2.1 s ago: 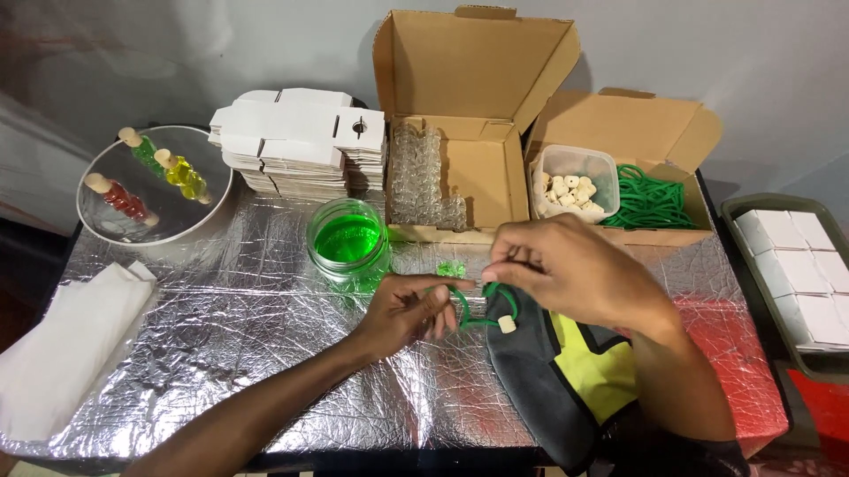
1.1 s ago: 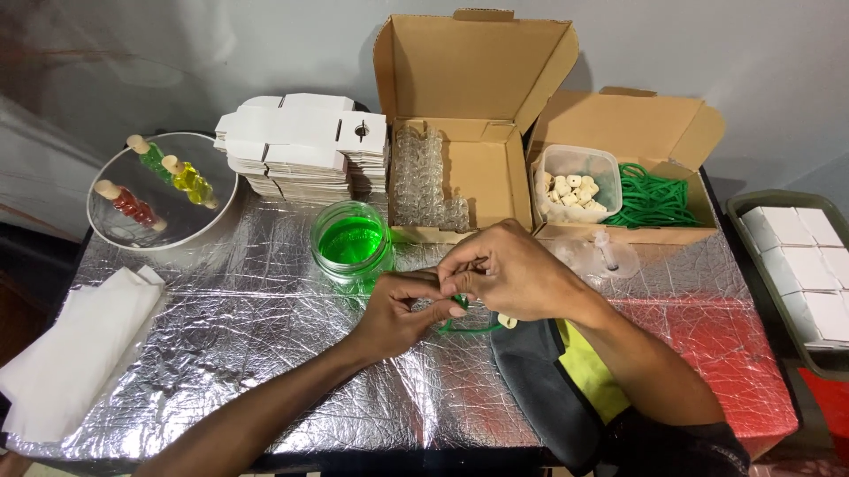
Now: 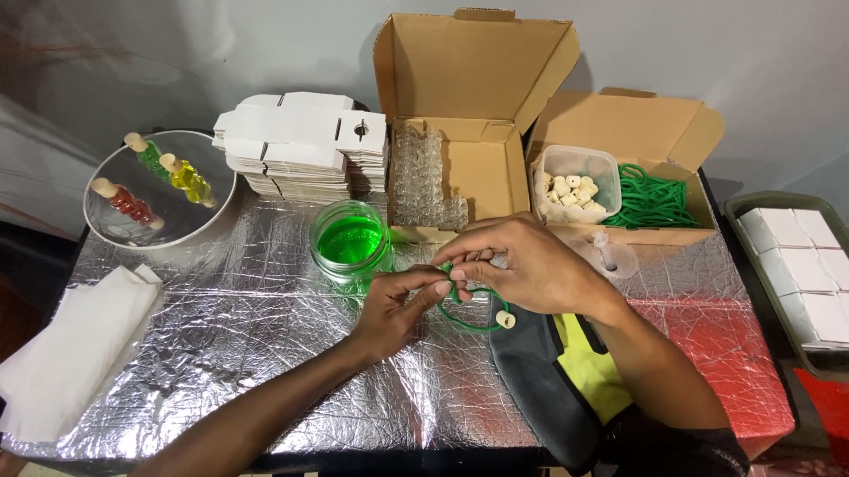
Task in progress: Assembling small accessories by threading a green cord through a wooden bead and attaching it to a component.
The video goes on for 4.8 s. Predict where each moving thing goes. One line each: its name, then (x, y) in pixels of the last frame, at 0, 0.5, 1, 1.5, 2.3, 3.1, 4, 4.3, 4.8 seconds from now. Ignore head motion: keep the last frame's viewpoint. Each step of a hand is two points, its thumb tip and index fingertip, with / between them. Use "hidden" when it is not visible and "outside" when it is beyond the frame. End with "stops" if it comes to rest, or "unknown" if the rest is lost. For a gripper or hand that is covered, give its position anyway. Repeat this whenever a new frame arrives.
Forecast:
green cord: (463, 322) (466, 319) (463, 313) (473, 316) (446, 311) (435, 289) (400, 295) stops
wooden bottle cap: (505, 319) (505, 317) (498, 316) (501, 312) (484, 325) hidden (381, 320) stops
left hand: (453, 285)/(467, 287) (457, 287)/(457, 277) (448, 281)/(458, 281) (454, 287)/(467, 286) (425, 277)/(439, 273) (440, 271)/(452, 291) (474, 333)/(466, 344) (478, 341)/(475, 345) (481, 345)/(482, 343)
right hand: (454, 271)/(434, 265) (450, 277)/(437, 275) (471, 251)/(446, 243) (456, 271)/(449, 277) (641, 243)/(640, 220) (577, 274)/(577, 257) (579, 178)/(553, 191) (564, 182)/(559, 202) (551, 196)/(551, 180)

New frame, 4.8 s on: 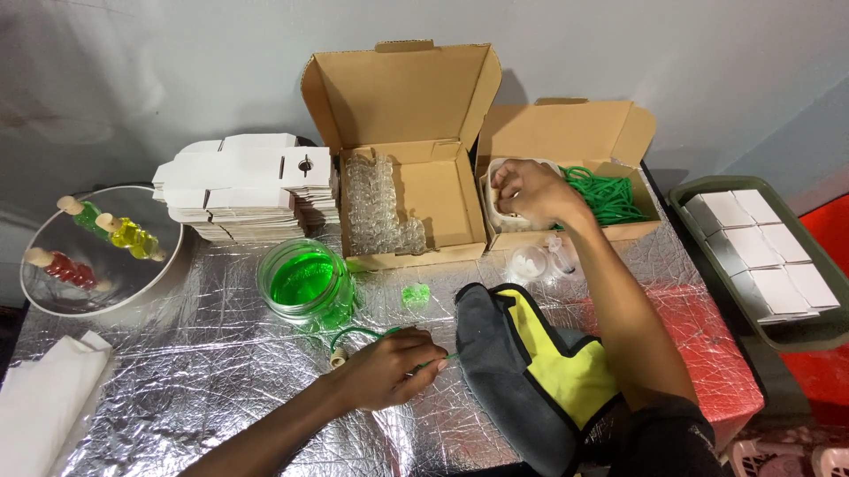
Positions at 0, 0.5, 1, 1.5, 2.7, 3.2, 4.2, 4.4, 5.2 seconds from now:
wooden bottle cap: hidden (496, 191) (521, 167) (517, 159) (522, 165) hidden hidden hidden hidden
right hand: (499, 207)/(497, 191) (494, 206)/(494, 191) (528, 181)/(516, 166) (533, 169)/(521, 159) (548, 178)/(523, 164) (542, 181)/(532, 179) (501, 208)/(501, 204) (507, 210)/(500, 203) (509, 190)/(504, 188)

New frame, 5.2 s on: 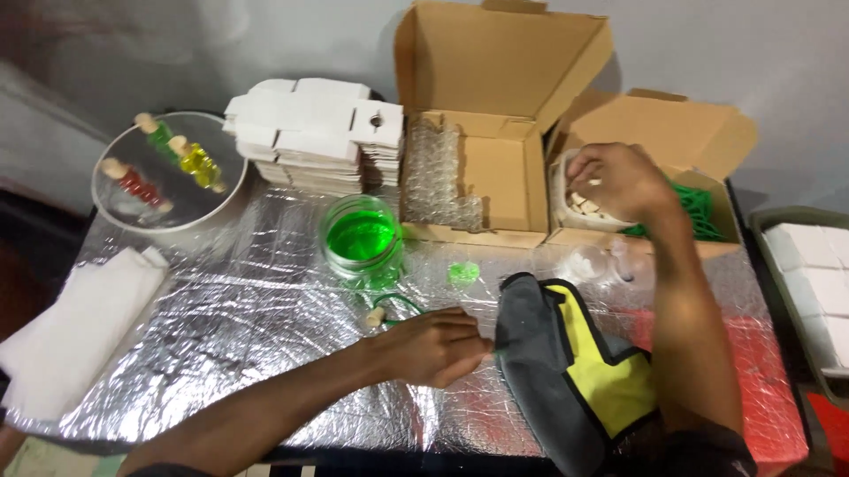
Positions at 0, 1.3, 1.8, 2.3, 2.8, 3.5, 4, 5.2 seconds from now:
green cord: (399, 299) (420, 312) (424, 307) (424, 305) (460, 286) (533, 286) (502, 312) (471, 269)
wooden bottle cap: (375, 317) (365, 318) (366, 319) (368, 318) hidden hidden (450, 299) (437, 281)
left hand: (479, 357)/(490, 354) (460, 305)/(467, 319) (457, 298)/(468, 309) (457, 298)/(467, 299) (454, 300)/(452, 296) (457, 301)/(460, 291) (466, 313)/(452, 257) (454, 290)/(441, 268)
right hand: (576, 187)/(571, 183) (471, 286)/(454, 297) (471, 288)/(452, 283) (468, 284)/(459, 290) (496, 275)/(481, 266) (625, 267)/(622, 253) (489, 326)/(460, 288) (473, 274)/(440, 257)

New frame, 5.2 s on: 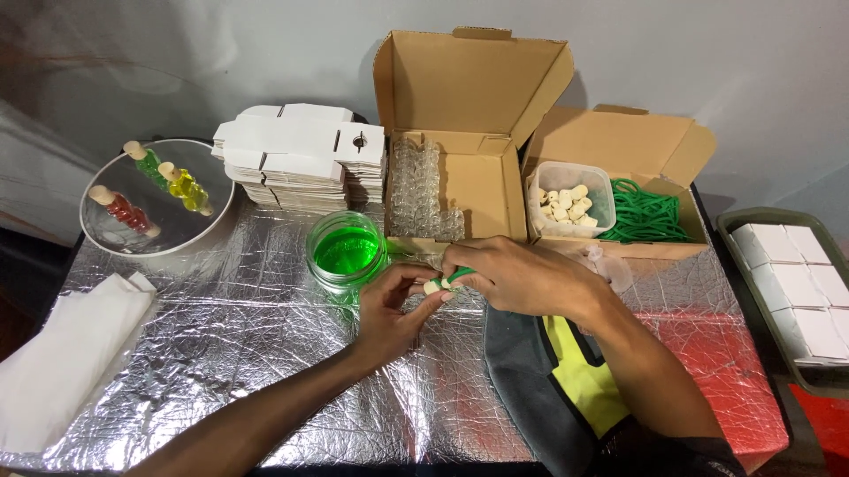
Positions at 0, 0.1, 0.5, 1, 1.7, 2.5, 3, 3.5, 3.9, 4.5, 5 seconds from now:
green cord: (463, 273) (466, 272) (479, 268) (479, 278) (467, 287) (495, 275) (501, 271) (507, 274) (491, 291) (519, 309) (519, 306)
wooden bottle cap: (431, 286) (432, 288) (435, 293) (431, 299) (431, 300) (432, 301) (435, 303) (448, 296) (453, 299) (465, 265) (478, 255)
small wooden bead: (446, 282) (449, 282) (451, 286) (447, 293) (446, 295) (444, 296) (447, 298) (464, 294) (468, 280) (473, 259) (485, 249)
left hand: (447, 294)/(435, 273) (448, 294)/(438, 273) (456, 299)/(449, 279) (453, 301)/(444, 284) (454, 303)/(449, 291) (454, 301)/(451, 290) (457, 302)/(454, 293) (457, 306)/(444, 285) (457, 312)/(446, 290) (451, 305)/(448, 271) (451, 301)/(460, 275)
right hand: (465, 278)/(433, 262) (472, 276)/(440, 265) (458, 279)/(449, 278) (464, 286)/(454, 290) (481, 292)/(472, 297) (484, 283)/(477, 290) (487, 286)/(477, 279) (499, 285)/(485, 278) (463, 307)/(449, 275) (479, 271)/(459, 263) (487, 261)/(464, 248)

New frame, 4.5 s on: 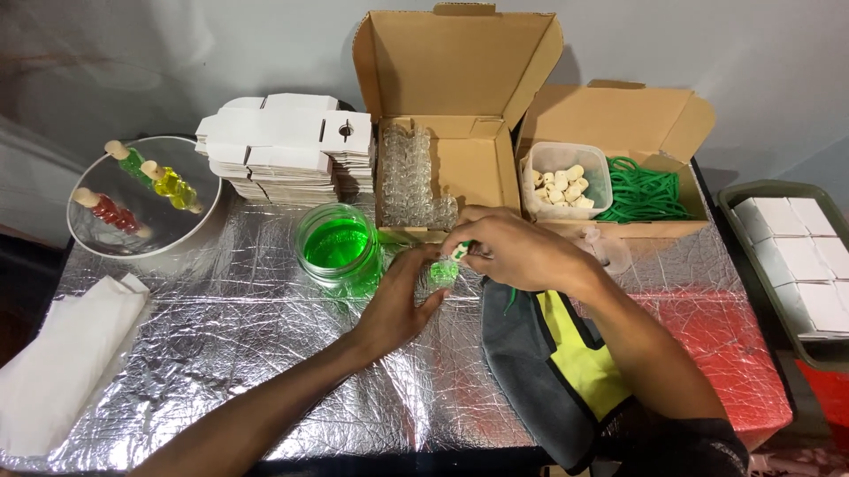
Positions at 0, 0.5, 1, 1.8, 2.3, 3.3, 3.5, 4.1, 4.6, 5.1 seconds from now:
green cord: (511, 297) (511, 293) (514, 294) (522, 298) (518, 300) (511, 291) (511, 294) (462, 262) (469, 267) (473, 258)
wooden bottle cap: (455, 254) (468, 243) (466, 246) (472, 253) (459, 259) (462, 253) (459, 255) (452, 272) (456, 279) (457, 271)
small wooden bead: (463, 248) (474, 237) (473, 239) hidden hidden (472, 242) (468, 244) (460, 260) (465, 270) (468, 260)
small glass bottle of green liquid: (443, 272) (444, 274) (449, 271) (454, 267) (452, 269) (445, 268) (445, 275) (443, 291) (446, 297) (447, 282)
left hand: (443, 294)/(439, 260) (443, 291)/(451, 264) (446, 286)/(455, 266) (443, 284)/(456, 253) (446, 283)/(446, 235) (445, 288)/(445, 263) (445, 291)/(441, 246) (437, 280)/(445, 235) (440, 289)/(446, 239) (439, 284)/(429, 228)
right hand: (469, 259)/(448, 253) (477, 249)/(454, 237) (476, 251)/(449, 232) (474, 257)/(461, 241) (463, 264)/(443, 250) (472, 253)/(444, 234) (470, 254)/(442, 239) (466, 271)/(437, 265) (466, 281)/(450, 276) (465, 273)/(457, 266)

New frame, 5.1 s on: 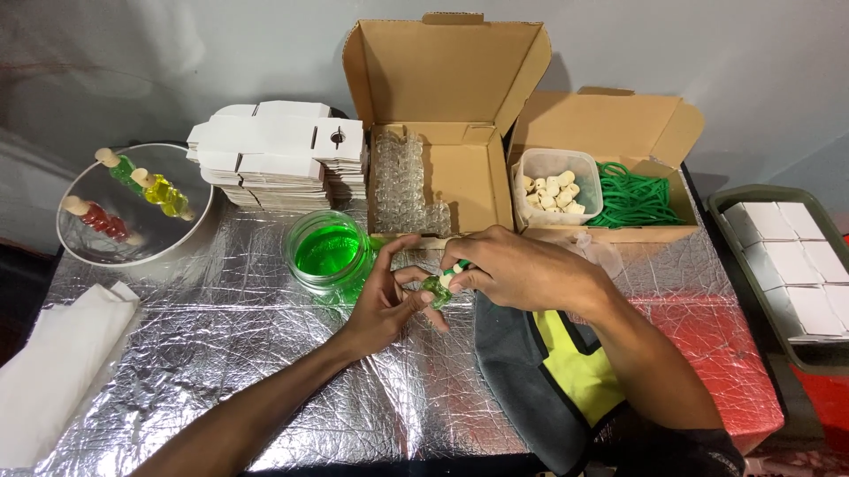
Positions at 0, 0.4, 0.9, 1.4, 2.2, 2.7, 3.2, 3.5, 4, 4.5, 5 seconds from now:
green cord: (463, 265) (467, 265) (459, 264) (475, 270) (464, 272) (457, 272) (459, 274) (446, 279) (458, 274) (456, 278) (448, 289)
left hand: (429, 292)/(419, 235) (436, 298)/(421, 242) (439, 293)/(442, 262) (438, 295)/(438, 263) (415, 271)/(446, 263) (405, 256)/(447, 270) (432, 308)/(438, 248) (413, 266)/(448, 284) (433, 308)/(442, 247) (433, 308)/(450, 271) (419, 281)/(455, 285)
right hand: (455, 280)/(447, 273) (455, 278)/(455, 269) (457, 296)/(430, 237) (451, 279)/(453, 269) (459, 282)/(429, 270) (458, 281)/(423, 267) (458, 285)/(421, 272) (454, 287)/(419, 278) (458, 292)/(426, 277) (458, 291)/(424, 278) (460, 300)/(422, 290)

